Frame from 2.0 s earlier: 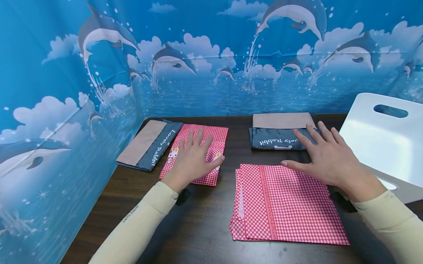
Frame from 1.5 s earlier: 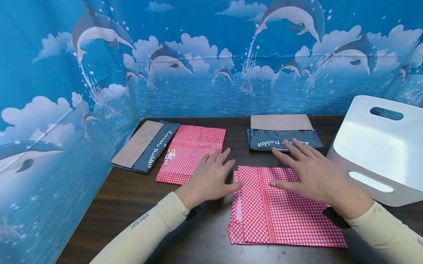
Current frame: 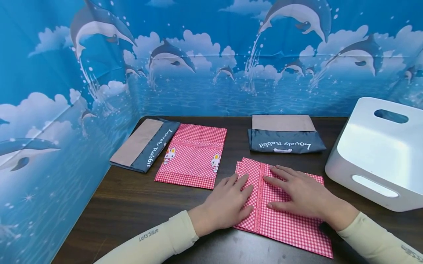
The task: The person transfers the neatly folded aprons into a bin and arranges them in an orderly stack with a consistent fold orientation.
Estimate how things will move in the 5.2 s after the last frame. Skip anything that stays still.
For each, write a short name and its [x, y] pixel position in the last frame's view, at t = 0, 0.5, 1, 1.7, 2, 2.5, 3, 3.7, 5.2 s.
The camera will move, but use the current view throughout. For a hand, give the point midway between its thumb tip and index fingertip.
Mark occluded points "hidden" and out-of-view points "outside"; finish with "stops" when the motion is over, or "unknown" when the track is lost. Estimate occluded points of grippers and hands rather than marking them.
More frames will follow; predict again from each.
folded red gingham apron: [279, 203] [279, 204] [274, 200] [273, 200] [269, 199] [263, 195] stops
left hand: [247, 196] [247, 195] [240, 188] [245, 190] [244, 189] [240, 185] [234, 179] [234, 186] [239, 182]
right hand: [260, 190] [263, 190] [266, 191] [272, 190] [270, 189] [269, 195] [284, 184] [282, 181] [282, 180]

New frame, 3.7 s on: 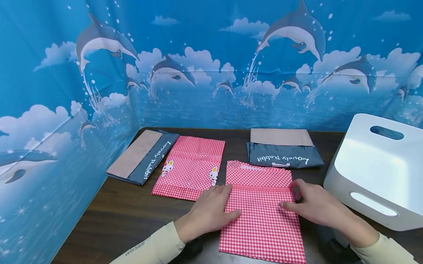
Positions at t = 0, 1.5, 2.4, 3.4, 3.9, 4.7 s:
folded red gingham apron: [260, 209] [260, 206] [258, 207] [261, 201] [262, 195] [263, 189]
left hand: [231, 199] [237, 195] [227, 196] [226, 188] [226, 180] [226, 176]
right hand: [280, 195] [280, 193] [275, 204] [283, 198] [285, 191] [288, 186]

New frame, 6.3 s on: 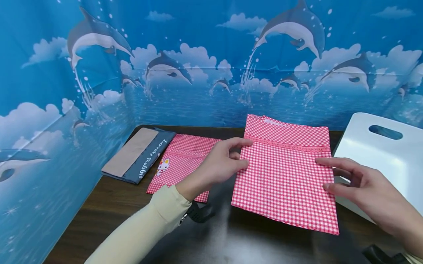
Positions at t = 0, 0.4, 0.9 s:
folded red gingham apron: [286, 171] [301, 164] [318, 161]
left hand: [246, 152] [261, 144] [276, 138]
right hand: [313, 171] [330, 164] [347, 160]

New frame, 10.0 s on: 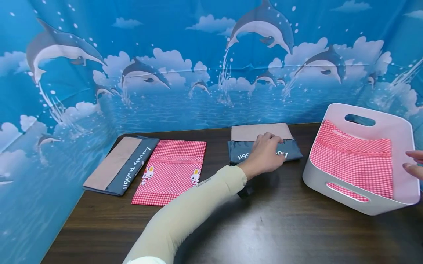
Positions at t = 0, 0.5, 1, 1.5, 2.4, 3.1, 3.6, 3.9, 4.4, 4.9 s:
folded navy and beige apron: [263, 142] [264, 143] [264, 142] [263, 142] [263, 143] [263, 144] [257, 148] [251, 151] [249, 153] [249, 154]
left hand: [279, 149] [257, 160] [251, 163] [246, 165] [244, 168] [244, 172] [244, 183] [248, 195] [243, 182] [226, 168]

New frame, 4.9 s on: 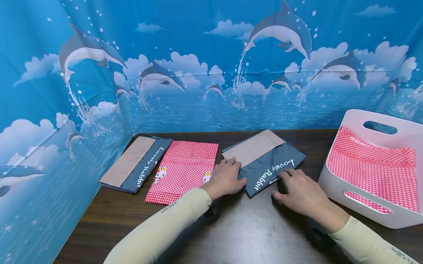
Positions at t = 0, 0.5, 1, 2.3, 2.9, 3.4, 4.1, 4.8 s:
folded navy and beige apron: [262, 158] [259, 160] [262, 168] [268, 171] [273, 171] [268, 177] [261, 183] [264, 183]
left hand: [238, 171] [239, 179] [249, 195] [240, 177] [247, 177] [238, 179] [228, 179] [231, 181]
right hand: [271, 184] [272, 186] [285, 180] [279, 174] [285, 172] [279, 177] [264, 177] [263, 184]

